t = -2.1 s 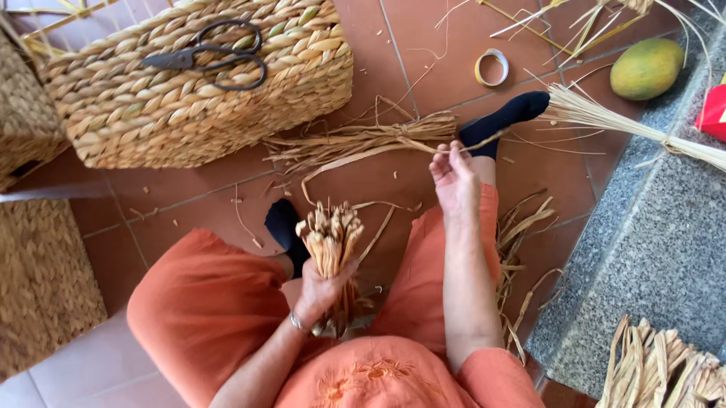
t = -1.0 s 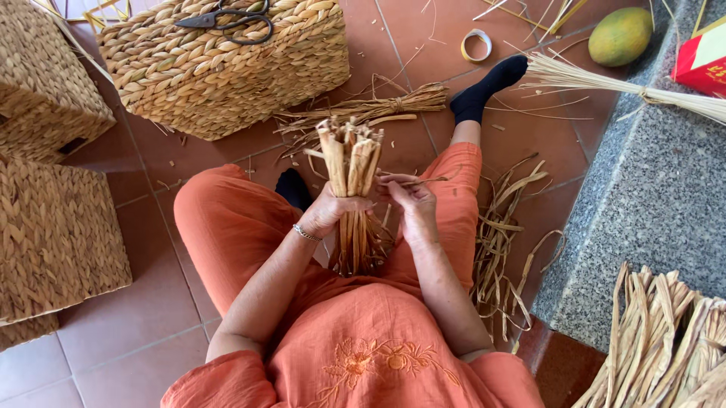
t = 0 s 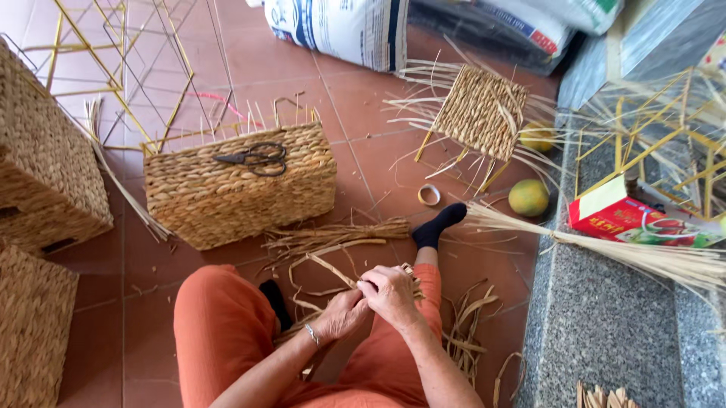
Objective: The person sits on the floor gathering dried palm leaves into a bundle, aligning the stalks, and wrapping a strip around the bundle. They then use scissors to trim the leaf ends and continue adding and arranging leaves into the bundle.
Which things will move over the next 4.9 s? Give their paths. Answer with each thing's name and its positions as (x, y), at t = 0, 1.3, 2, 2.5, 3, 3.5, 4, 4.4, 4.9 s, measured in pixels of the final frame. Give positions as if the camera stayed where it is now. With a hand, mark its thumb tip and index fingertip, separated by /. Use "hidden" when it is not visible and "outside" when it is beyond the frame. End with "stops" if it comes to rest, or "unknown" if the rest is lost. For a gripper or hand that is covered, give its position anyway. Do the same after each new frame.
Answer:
dried leaf tying strip: (343, 277) (339, 257) (356, 264) (362, 289) (351, 288) (353, 288) (354, 296) (350, 292) (353, 289)
left hand: (373, 299)/(370, 297) (346, 271)/(357, 263) (326, 272)/(320, 248) (356, 304)/(359, 264) (340, 287)/(337, 282) (342, 289)/(345, 299) (342, 304)/(342, 297) (343, 283)/(341, 282) (349, 304)/(346, 303)
right hand: (359, 280)/(363, 279) (361, 298)/(365, 271) (371, 278)/(371, 274) (367, 292)/(370, 287) (362, 292)/(371, 279) (359, 290)/(365, 280) (358, 285)/(360, 281) stops

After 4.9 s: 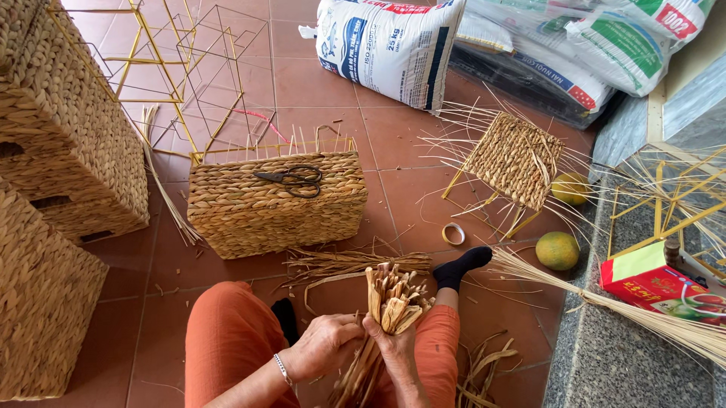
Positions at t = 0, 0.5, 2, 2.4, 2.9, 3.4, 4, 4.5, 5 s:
thick bundle of dried palm leaves: (377, 338) (373, 337) (378, 319) (379, 325) (376, 327) (371, 330) (371, 326) (372, 320) (380, 320)
dried leaf tying strip: (365, 326) (369, 320) (393, 294) (391, 298) (391, 302) (389, 304) (382, 299) (385, 298) (392, 298)
left hand: (360, 343)/(357, 340) (365, 313)/(362, 311) (378, 310)/(383, 301) (378, 319)/(386, 310) (378, 316)/(384, 303) (377, 323)/(381, 314) (375, 306)/(374, 304) (374, 346)/(377, 315) (377, 363)/(383, 327)
right hand: (369, 320)/(374, 311) (371, 324)/(366, 297) (426, 280)/(396, 271) (416, 287)/(401, 276) (410, 289)/(389, 281) (402, 294)/(379, 288) (393, 301)/(377, 289) (408, 296)/(384, 278) (381, 299)/(386, 287)

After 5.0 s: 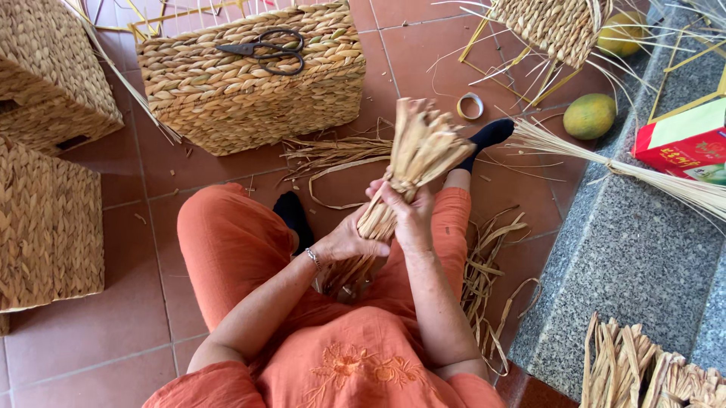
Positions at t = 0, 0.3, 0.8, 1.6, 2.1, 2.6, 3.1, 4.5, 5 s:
thick bundle of dried palm leaves: (386, 206) (410, 219) (410, 238) (418, 257) (403, 236) (362, 203) (387, 177) stops
slimmer tied bundle of dried palm leaves: (346, 150) (346, 150) (346, 150) (439, 87) (397, 75) (356, 91) (402, 136) (485, 199) (486, 197)
dried leaf tying strip: (398, 184) (442, 200) (439, 226) (433, 251) (432, 213) hidden hidden (393, 145) (393, 145)
left hand: (385, 249)/(390, 213) (382, 251)/(384, 234) (383, 207)/(379, 201) (417, 157)/(416, 139) (377, 76)/(394, 62) (360, 73)/(371, 70) (416, 147)/(406, 136) (448, 209)/(444, 169) (416, 179)/(431, 176)
right hand: (386, 186)/(391, 172) (430, 200)/(436, 180) (434, 214)/(438, 210) (426, 235)/(433, 227) (425, 203)/(429, 198) (415, 135)/(423, 118) (449, 137)/(454, 132) (472, 177)/(484, 166) (463, 191)/(466, 191)

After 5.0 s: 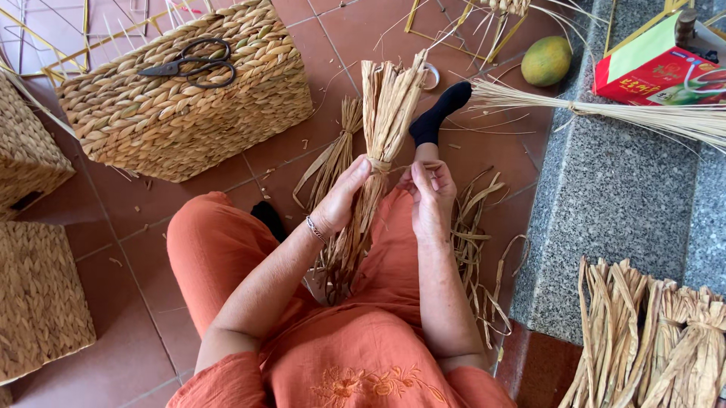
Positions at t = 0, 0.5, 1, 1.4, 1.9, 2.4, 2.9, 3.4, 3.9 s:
thick bundle of dried palm leaves: (332, 164) (332, 164) (332, 164) (332, 164) (332, 164) (332, 164) (332, 164) (332, 164) (346, 138)
slimmer tied bundle of dried palm leaves: (372, 187) (364, 186) (370, 185) (375, 187) (381, 204) (390, 205) (401, 197) (385, 231) (409, 234)
left hand: (368, 163)/(384, 157) (374, 166)/(380, 161) (363, 165)/(368, 161) (368, 178)/(364, 174) (383, 196)/(375, 202) (379, 198)/(383, 201) (396, 223)/(383, 189) (392, 254)/(383, 238) (351, 161)/(325, 149)
right hand: (418, 165)/(421, 164) (395, 168)/(400, 162) (383, 172)/(390, 166) (388, 180)/(394, 174) (399, 193)/(404, 191) (390, 194)/(401, 187) (419, 179)/(419, 160) (388, 199)/(385, 196) (418, 202)/(417, 207)

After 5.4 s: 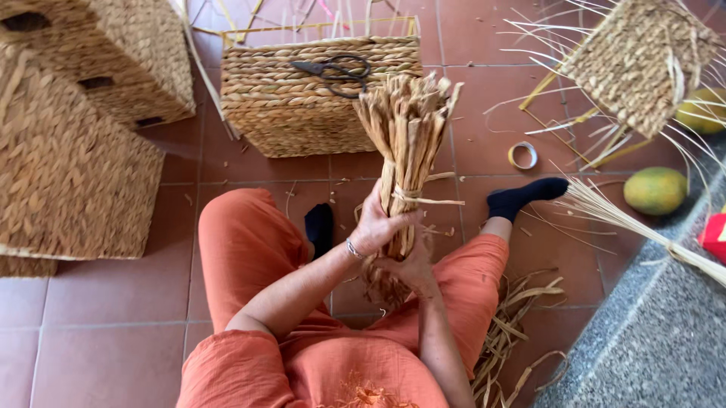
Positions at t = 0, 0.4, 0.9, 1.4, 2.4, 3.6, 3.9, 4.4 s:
thick bundle of dried palm leaves: (397, 187) (230, 102) (197, 111) (276, 134) (207, 95) (236, 92) stops
slimmer tied bundle of dried palm leaves: (417, 187) (248, 102) (210, 99) (291, 136) (456, 202) (281, 153) (280, 138) (295, 140)
left hand: (418, 215)/(405, 178) (229, 83)/(203, 61) (117, 63)/(132, 58) (287, 127)/(279, 108) (274, 26)/(247, 9) (279, 133)/(292, 131) (284, 132)/(295, 130) (309, 136)/(314, 134)
right hand: (374, 261)/(402, 215) (380, 259)/(377, 267) (387, 257)/(386, 257) (428, 217)/(439, 204) (445, 205)/(447, 198) (329, 186)/(315, 184) (359, 100)/(351, 84) (367, 93)/(359, 80)

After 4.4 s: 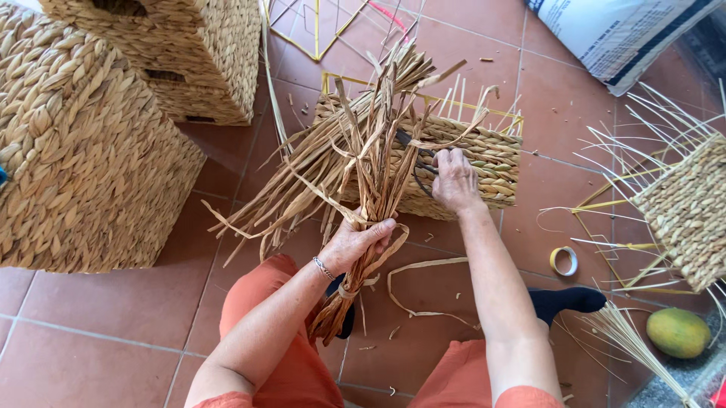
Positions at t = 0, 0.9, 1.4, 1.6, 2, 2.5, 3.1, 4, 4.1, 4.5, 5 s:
slimmer tied bundle of dried palm leaves: (372, 221) (447, 297) (461, 322) (459, 326) (447, 326) (447, 336) (447, 338) (444, 337) (444, 336) (439, 333) (434, 329)
black metal scissors: (425, 155) (590, 404) outside outside outside outside outside outside outside outside outside
left hand: (390, 223)/(393, 219) (457, 320)/(452, 318) (472, 347)/(479, 332) (468, 352)/(473, 339) (461, 350)/(468, 340) (463, 355)/(473, 339) (457, 372)/(463, 361) (446, 365)/(453, 354) (451, 366)/(451, 355) (446, 363)/(451, 349) (433, 357)/(446, 346)
right hand: (443, 175)/(440, 161) (576, 392)/(566, 347) outside/(539, 378) outside/(533, 374) outside/(548, 391) outside/(575, 396) (526, 406)/(539, 384) outside/(533, 406) outside/(537, 402) outside/(551, 402) outside/(534, 400)

